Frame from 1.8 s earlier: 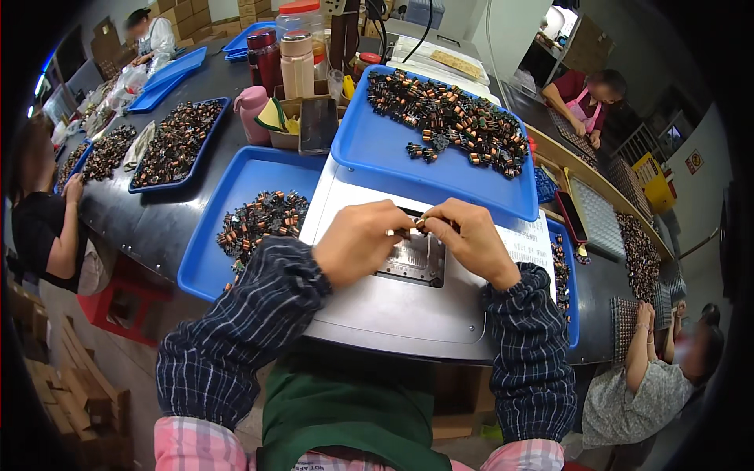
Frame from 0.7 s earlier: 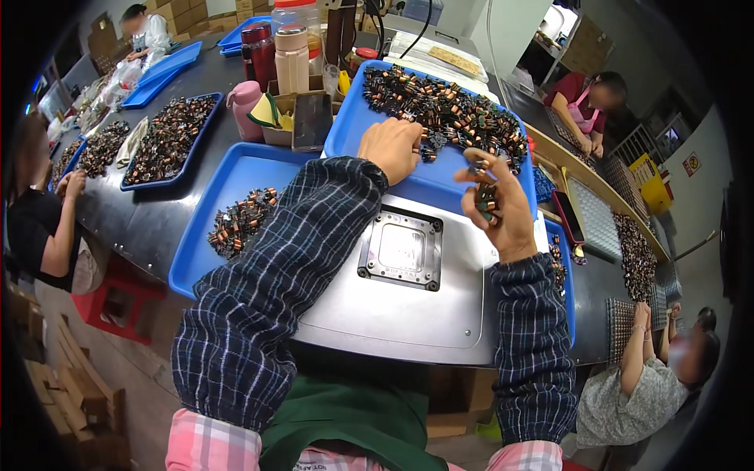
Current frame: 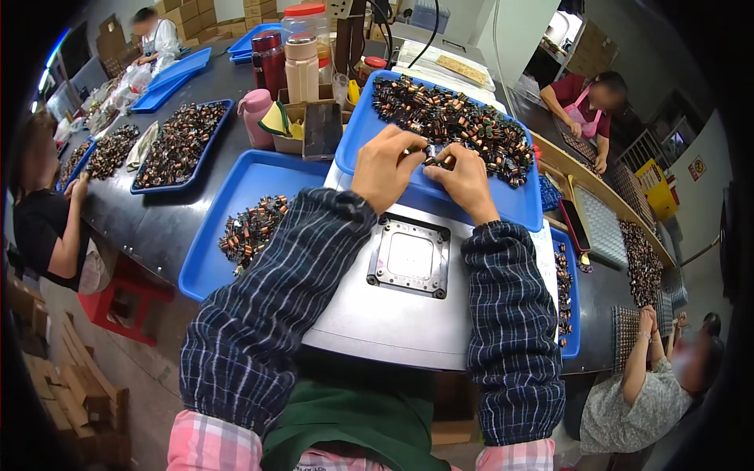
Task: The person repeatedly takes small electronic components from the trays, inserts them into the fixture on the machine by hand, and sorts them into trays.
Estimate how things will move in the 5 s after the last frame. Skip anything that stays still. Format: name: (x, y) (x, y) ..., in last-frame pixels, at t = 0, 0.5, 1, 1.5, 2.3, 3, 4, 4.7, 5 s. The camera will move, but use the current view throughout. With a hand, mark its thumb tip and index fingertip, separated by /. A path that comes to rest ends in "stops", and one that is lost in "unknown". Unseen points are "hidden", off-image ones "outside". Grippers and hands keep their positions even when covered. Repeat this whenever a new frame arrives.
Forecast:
small copper coil component: (413, 151) (410, 255) (415, 257) (286, 207) hidden hidden hidden hidden hidden
small copper coil component: (438, 160) (444, 175) (430, 231) (414, 250) (578, 223) hidden hidden hidden hidden
small copper coil component: hidden hidden hidden hidden (425, 160) (414, 140) (413, 255) (337, 217) hidden
small copper coil component: hidden hidden hidden hidden hidden hidden (449, 184) (416, 248) (409, 253)
left hand: (419, 158)/(421, 146) (407, 258)/(418, 247) (407, 259)/(416, 251) (292, 213)/(294, 197) (427, 170)/(430, 156) (418, 147)/(425, 131) (409, 253)/(418, 248) (338, 222)/(345, 211) (317, 192)/(320, 181)
right hand: (426, 166)/(441, 160) (442, 182)/(450, 178) (433, 238)/(439, 229) (418, 258)/(424, 243) (558, 220)/(564, 217) (486, 184)/(493, 150) (449, 190)/(447, 175) (423, 254)/(413, 238) (415, 258)/(407, 244)

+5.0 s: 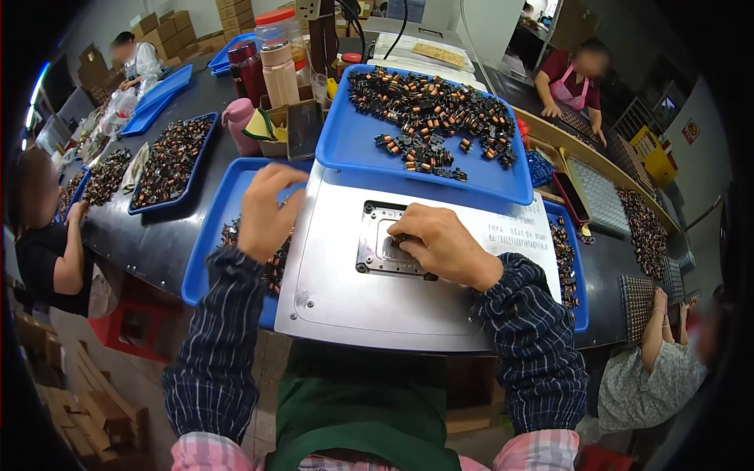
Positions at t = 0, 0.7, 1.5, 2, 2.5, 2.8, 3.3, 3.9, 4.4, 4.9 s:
small copper coil component: hidden hidden (402, 244) (290, 207) hidden hidden hidden hidden hidden hidden
small copper coil component: hidden (465, 146) (459, 147) (401, 235) (399, 241) (475, 152) hidden hidden hidden hidden
small copper coil component: hidden hidden hidden hidden hidden hidden (394, 194) (400, 241) (268, 209) hidden
small copper coil component: hidden hidden hidden hidden hidden hidden hidden (419, 198) (399, 237) (396, 241)
left hand: (300, 191)/(302, 179) (376, 140)/(378, 131) (401, 241)/(406, 236) (289, 215)/(291, 202) (382, 153)/(379, 140) (395, 156)/(392, 142) (388, 195)/(395, 185) (398, 242)/(405, 232) (272, 210)/(273, 198) (417, 161)/(414, 144)
right hand: (403, 244)/(394, 231) (475, 141)/(473, 143) (455, 157)/(460, 156) (409, 241)/(409, 231) (407, 244)/(409, 234) (481, 146)/(469, 141) (464, 146)/(469, 141) (426, 201)/(425, 197) (405, 241)/(408, 230) (401, 242)/(408, 236)

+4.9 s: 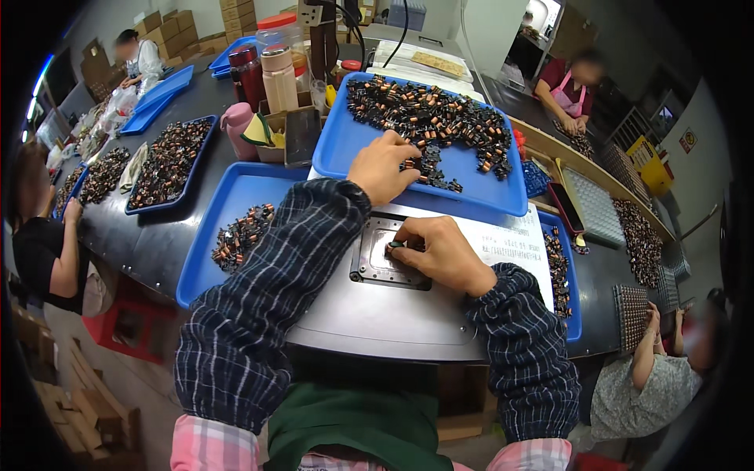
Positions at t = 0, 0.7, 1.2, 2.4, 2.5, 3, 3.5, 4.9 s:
small copper coil component: hidden (404, 178) (401, 176) (387, 226) (392, 235) (402, 249) (398, 255) hidden
handful of copper coil components: hidden (484, 167) (464, 167) (487, 194) (495, 192) (492, 197) (490, 201) hidden
small copper coil component: hidden hidden hidden hidden hidden (463, 171) (468, 168) (400, 248)
left hand: (415, 170)/(413, 154) (386, 165)/(380, 154) (392, 174)/(386, 167) (385, 233)/(391, 223) (390, 240)/(394, 230) (400, 248)/(407, 242) (398, 252)/(405, 247) (411, 171)/(410, 159)
right hand: (398, 250)/(405, 244) (481, 159)/(490, 166) (450, 170)/(452, 167) (470, 169)/(461, 160) (486, 160)/(478, 151) (453, 182)/(454, 168) (466, 173)/(460, 155) (407, 246)/(393, 236)

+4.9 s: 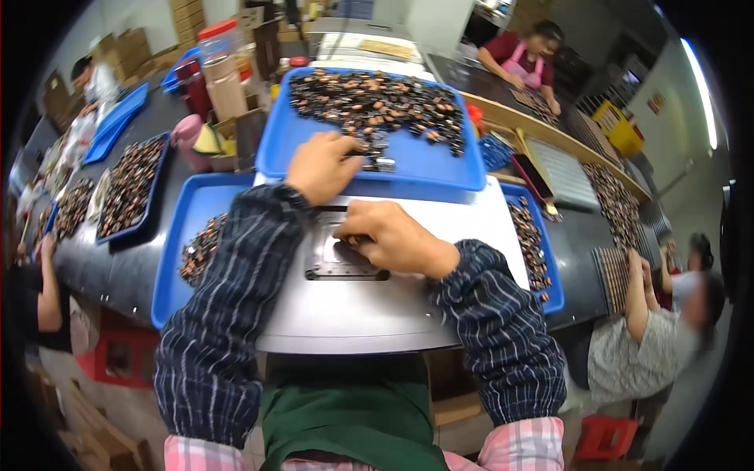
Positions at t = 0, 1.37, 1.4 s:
left hand: (357, 160)/(355, 148) (336, 168)/(332, 159) (340, 170)/(336, 160)
right hand: (359, 237)/(344, 230) (434, 146)/(436, 139) (431, 147)/(432, 142)

